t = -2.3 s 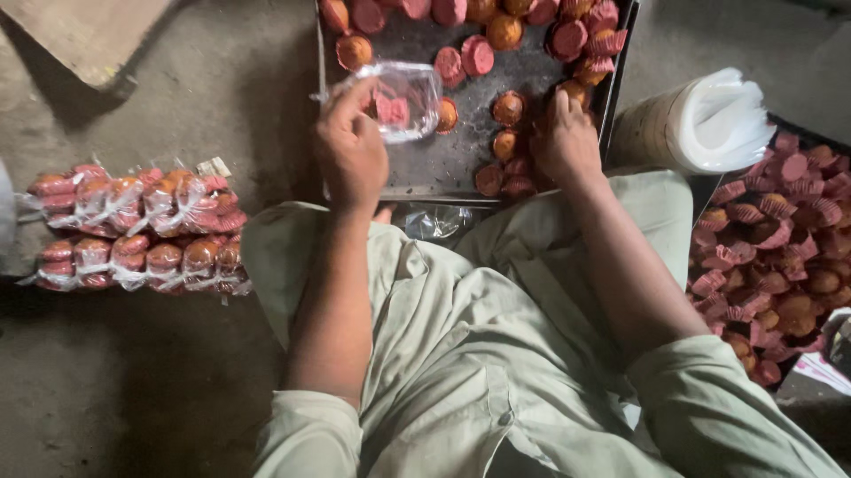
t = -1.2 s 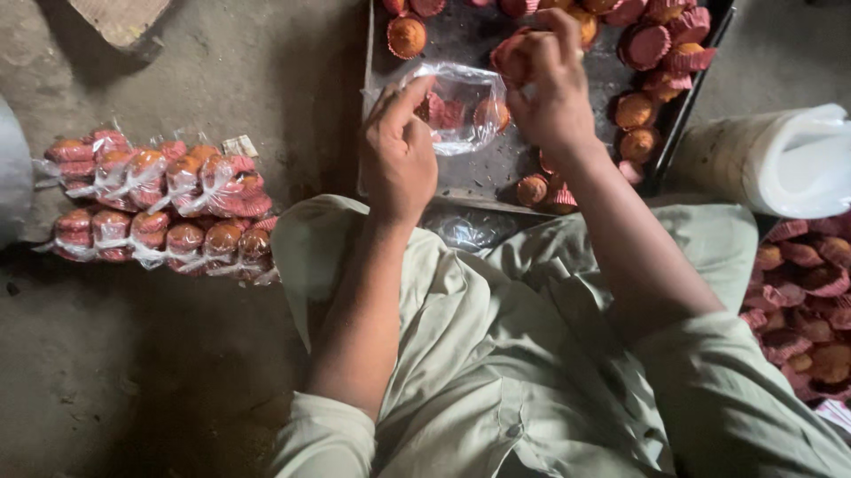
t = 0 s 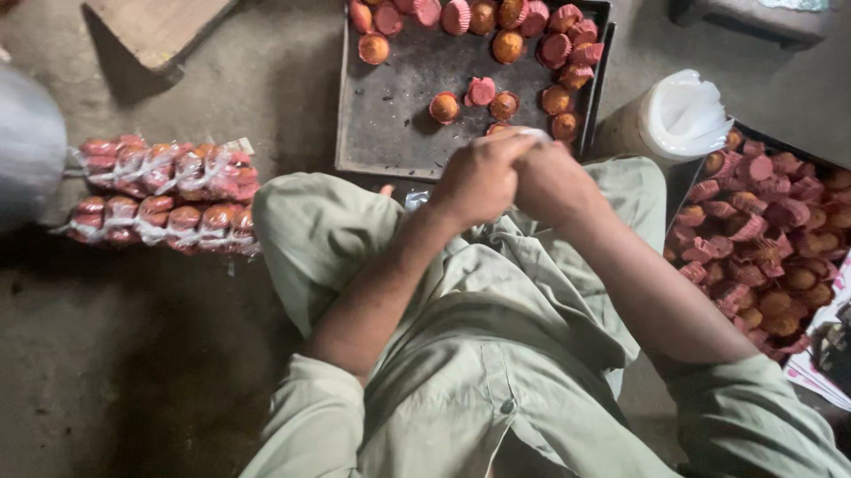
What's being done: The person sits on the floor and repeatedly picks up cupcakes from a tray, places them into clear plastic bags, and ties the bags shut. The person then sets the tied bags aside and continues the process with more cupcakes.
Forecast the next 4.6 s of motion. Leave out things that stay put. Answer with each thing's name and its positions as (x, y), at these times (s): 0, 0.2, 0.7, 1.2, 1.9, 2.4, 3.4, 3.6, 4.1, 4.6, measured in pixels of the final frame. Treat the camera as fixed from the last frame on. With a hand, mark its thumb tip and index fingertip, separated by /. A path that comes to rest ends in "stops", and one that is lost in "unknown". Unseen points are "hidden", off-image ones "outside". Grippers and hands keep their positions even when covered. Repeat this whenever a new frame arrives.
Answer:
clear plastic bag: (521, 138) (528, 171) (589, 230) (583, 211) (500, 267) (542, 212) (596, 233) (592, 235) (594, 239) (270, 157)
handful of cupcakes in pink liners: (514, 146) (526, 160) (584, 227) (584, 206) (500, 257) (543, 207) (590, 216) (586, 214) (421, 185) (272, 159)
left hand: (506, 164)/(538, 137) (613, 214)/(644, 199) (666, 286)/(688, 286) (662, 286)/(658, 282) (484, 296)/(480, 279) (522, 254)/(534, 253) (603, 284)/(638, 240) (607, 276)/(639, 251) (585, 253)/(598, 243) (236, 141)/(243, 144)
right hand: (513, 183)/(505, 174) (557, 211)/(549, 193) (600, 288)/(609, 258) (626, 325)/(618, 304) (537, 291)/(533, 276) (549, 269)/(553, 221) (604, 301)/(588, 262) (614, 304)/(598, 270) (618, 264)/(632, 253) (631, 244)/(635, 251)

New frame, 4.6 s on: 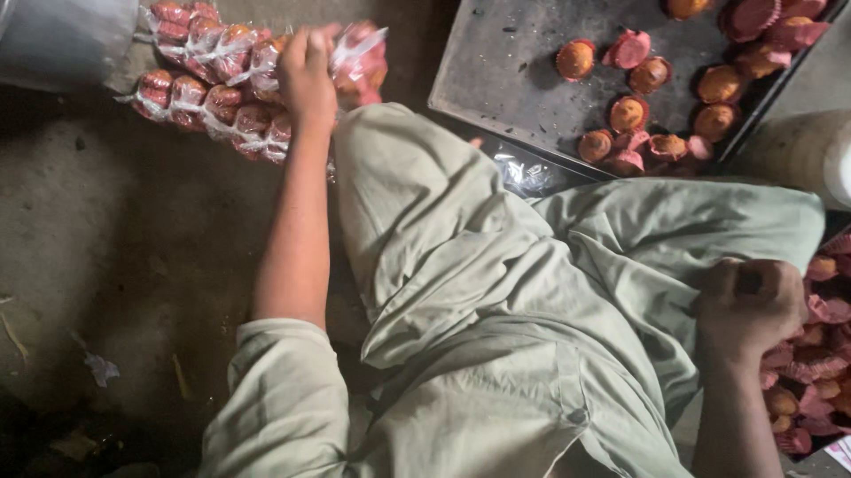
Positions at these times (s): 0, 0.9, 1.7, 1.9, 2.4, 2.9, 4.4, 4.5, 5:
clear plastic bag: (356, 64) (346, 92) stops
clear plastic bag: (528, 175) hidden (603, 169) (611, 167) (578, 124) (589, 166) (568, 117) (612, 18) (639, 28)
handful of cupcakes in pink liners: (359, 66) (349, 91) stops
handful of cupcakes in pink liners: hidden hidden hidden hidden hidden (652, 142) (652, 142) (643, 142) (648, 95)
left hand: (325, 35)/(330, 39) (533, 191)/(544, 168) (565, 126)/(575, 123) (570, 166)/(587, 116) (536, 79)/(518, 109) (580, 166)/(555, 157) (541, 92)/(543, 68) (559, 47)/outside (586, 92)/(603, 24)
right hand: (737, 280)/(739, 288) (543, 204)/(540, 182) (651, 137)/(639, 152) (661, 140)/(651, 156) (668, 139)/(694, 129) (568, 192)/(575, 191) (656, 150)/(663, 132) (633, 157)/(652, 137) (604, 130)/(634, 100)

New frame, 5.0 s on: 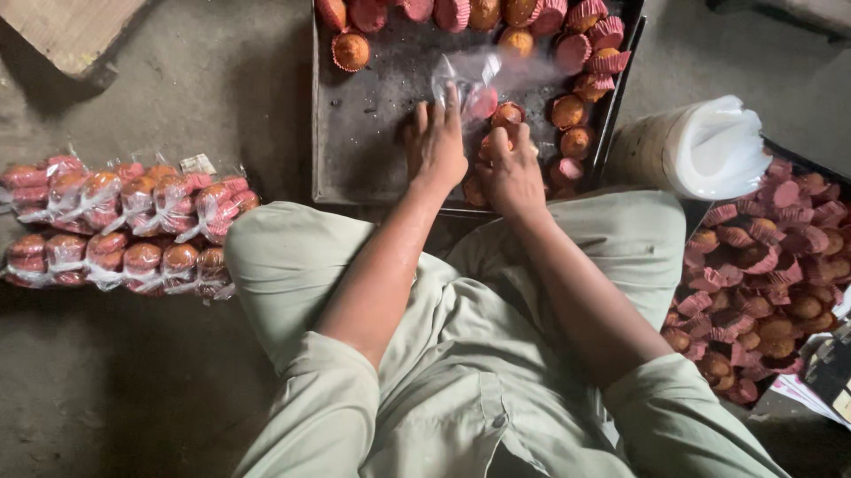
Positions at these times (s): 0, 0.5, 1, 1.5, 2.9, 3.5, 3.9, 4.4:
clear plastic bag: (476, 80) (455, 74) (457, 200) (506, 236) (417, 107) (391, 113) (399, 114) (421, 116)
handful of cupcakes in pink liners: (503, 135) (515, 143) (555, 246) hidden (399, 117) (376, 127) (379, 118) (408, 118)
handful of cupcakes in pink liners: hidden hidden hidden hidden (511, 167) (500, 156) (573, 58) (560, 63)
left hand: (455, 138)/(447, 80) (482, 140)/(496, 121) (440, 185)/(443, 175) (510, 215)/(549, 192) (379, 105)/(399, 80) (348, 115)/(368, 88) (354, 119)/(377, 89) (376, 121)/(401, 90)
right hand: (481, 168)/(495, 139) (493, 164)/(533, 116) (526, 246)/(580, 202) (512, 209)/(506, 197) (513, 182)/(531, 172) (484, 160)/(512, 141) (567, 63)/(588, 40) (566, 71)/(575, 31)

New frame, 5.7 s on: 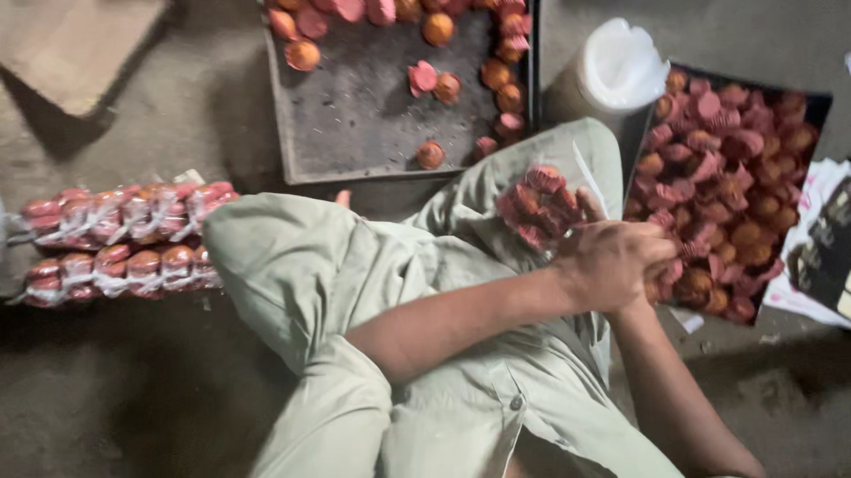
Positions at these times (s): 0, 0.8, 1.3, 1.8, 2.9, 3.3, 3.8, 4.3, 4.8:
clear plastic bag: (543, 206) (573, 241) (474, 256) (481, 202) (544, 215) (541, 209) (357, 141) (227, 215) (231, 206)
handful of cupcakes in pink liners: (527, 210) (493, 231) (473, 243) (477, 193) (513, 192) (525, 192) (357, 152) (233, 210) hidden
handful of cupcakes in pink liners: (556, 199) hidden hidden (499, 195) hidden hidden (364, 122) hidden hidden
left hand: (643, 265)/(650, 265) (558, 230)/(560, 225) (463, 281)/(455, 280) (469, 244)/(481, 244) (550, 252)/(583, 207) (575, 243)/(598, 243) (305, 132)/(314, 136) (215, 221)/(213, 222) (231, 181)/(232, 180)
right hand: (569, 232)/(560, 207) (589, 269)/(593, 266) (524, 291)/(506, 271) (499, 251)/(495, 214) (558, 264)/(554, 232) (583, 268)/(577, 250) (584, 209)/(597, 219) (604, 211)/(609, 218) (536, 181)/(541, 181)

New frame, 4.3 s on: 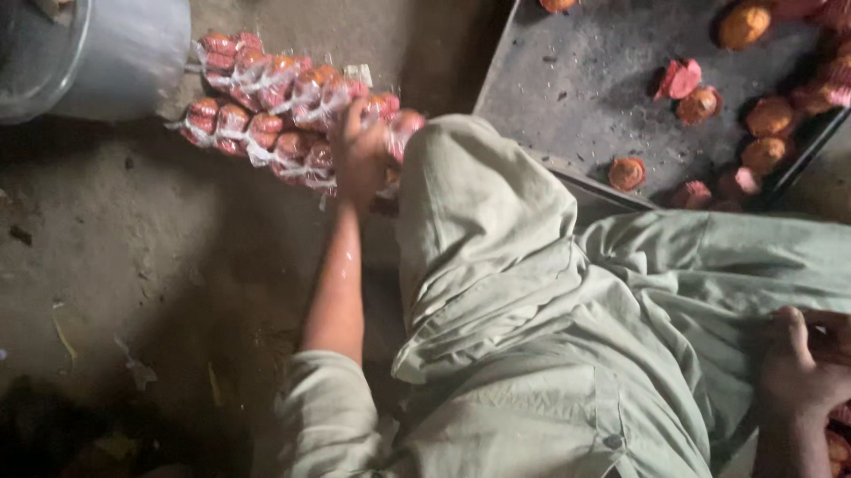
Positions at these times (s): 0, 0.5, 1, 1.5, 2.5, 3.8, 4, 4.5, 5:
clear plastic bag: (396, 133) (406, 128) (417, 123) stops
clear plastic bag: hidden hidden hidden (733, 194) (569, 145) (607, 195) (605, 193) (615, 199) (659, 174)
left hand: (383, 134)/(379, 133) (446, 123)/(446, 122) (560, 209)/(552, 200) (620, 234)/(627, 210) (556, 107)/(553, 118) (591, 139)/(614, 159) (599, 153)/(608, 149) (619, 177)/(621, 173) (591, 143)/(594, 156)
right hand: (787, 323)/(789, 333) (748, 266)/(756, 270) outside (743, 241)/(734, 238) (538, 211)/(547, 209) (640, 198)/(656, 189) (636, 194)/(651, 192) (643, 219)/(651, 219) (713, 194)/(767, 155)

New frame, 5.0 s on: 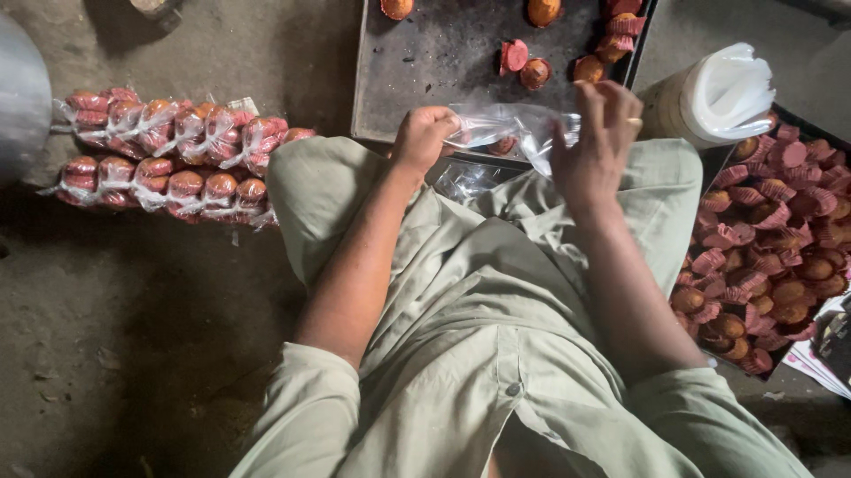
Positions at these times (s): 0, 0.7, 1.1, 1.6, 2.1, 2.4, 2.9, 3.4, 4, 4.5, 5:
clear plastic bag: (512, 130) (464, 145) (490, 124) (495, 156) (501, 170) (486, 157) (396, 62) (498, 84) (466, 68) (532, 87) (460, 56)
cupcake in pink liner: hidden hidden hidden hidden hidden hidden (541, 110) (528, 116) (533, 109) (553, 123) (445, 72)
cupcake in pink liner: (558, 146) (558, 146) (558, 146) (558, 146) (558, 146) (558, 146) (558, 146) (558, 146) (558, 146) (530, 127) (498, 105)
left hand: (457, 122)/(464, 132) (451, 118)/(441, 126) (458, 131)/(448, 133) (462, 140)/(474, 116) (491, 171)/(503, 165) (464, 144)/(473, 113) (447, 114)/(414, 71) (490, 147)/(471, 87) (453, 103)/(426, 63) (513, 128)/(525, 83) (429, 47)/(441, 50)
right hand: (553, 132)/(570, 86) (461, 195)/(469, 157) (516, 167)/(515, 133) (524, 183)/(525, 159) (507, 210)/(502, 169) (574, 119)/(587, 94) (534, 131)/(541, 94) (515, 145)/(527, 136) (509, 150)/(519, 128) (561, 118)/(558, 106) (506, 110)/(509, 105)

